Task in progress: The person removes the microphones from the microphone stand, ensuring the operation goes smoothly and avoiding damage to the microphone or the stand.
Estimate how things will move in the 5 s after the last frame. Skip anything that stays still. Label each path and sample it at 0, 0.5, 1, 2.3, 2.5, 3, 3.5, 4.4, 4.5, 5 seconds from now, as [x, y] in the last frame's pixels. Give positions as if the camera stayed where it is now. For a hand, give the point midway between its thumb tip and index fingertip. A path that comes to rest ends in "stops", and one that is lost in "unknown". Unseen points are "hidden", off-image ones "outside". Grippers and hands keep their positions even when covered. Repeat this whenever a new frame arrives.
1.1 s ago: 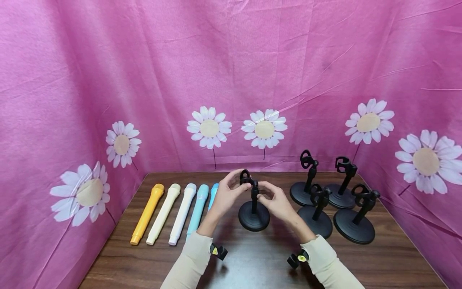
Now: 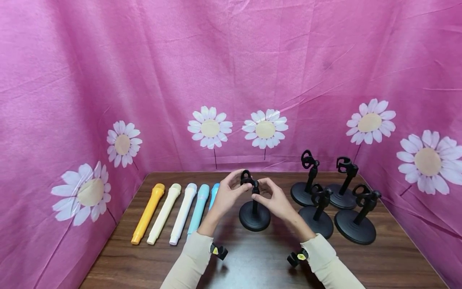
black microphone stand: [255, 205] [255, 205] [255, 205] [255, 205] [255, 205] [255, 205] [255, 205] [255, 205] [256, 204] [266, 199]
right hand: [258, 191] [259, 192] [258, 194] [257, 193] [258, 192] [258, 194] [257, 193] [258, 193] [260, 192] [271, 187]

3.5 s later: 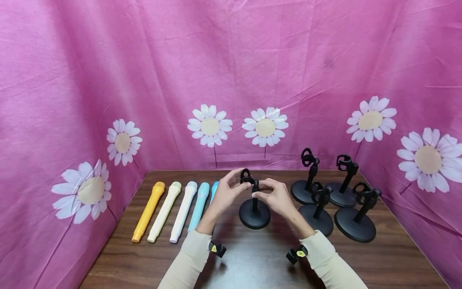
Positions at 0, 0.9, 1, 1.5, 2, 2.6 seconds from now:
black microphone stand: [255, 203] [255, 203] [256, 203] [266, 198] [274, 194] [277, 193]
left hand: [252, 177] [254, 177] [255, 177] [255, 176] [249, 181] [240, 186]
right hand: [257, 191] [258, 191] [260, 191] [271, 185] [281, 181] [283, 179]

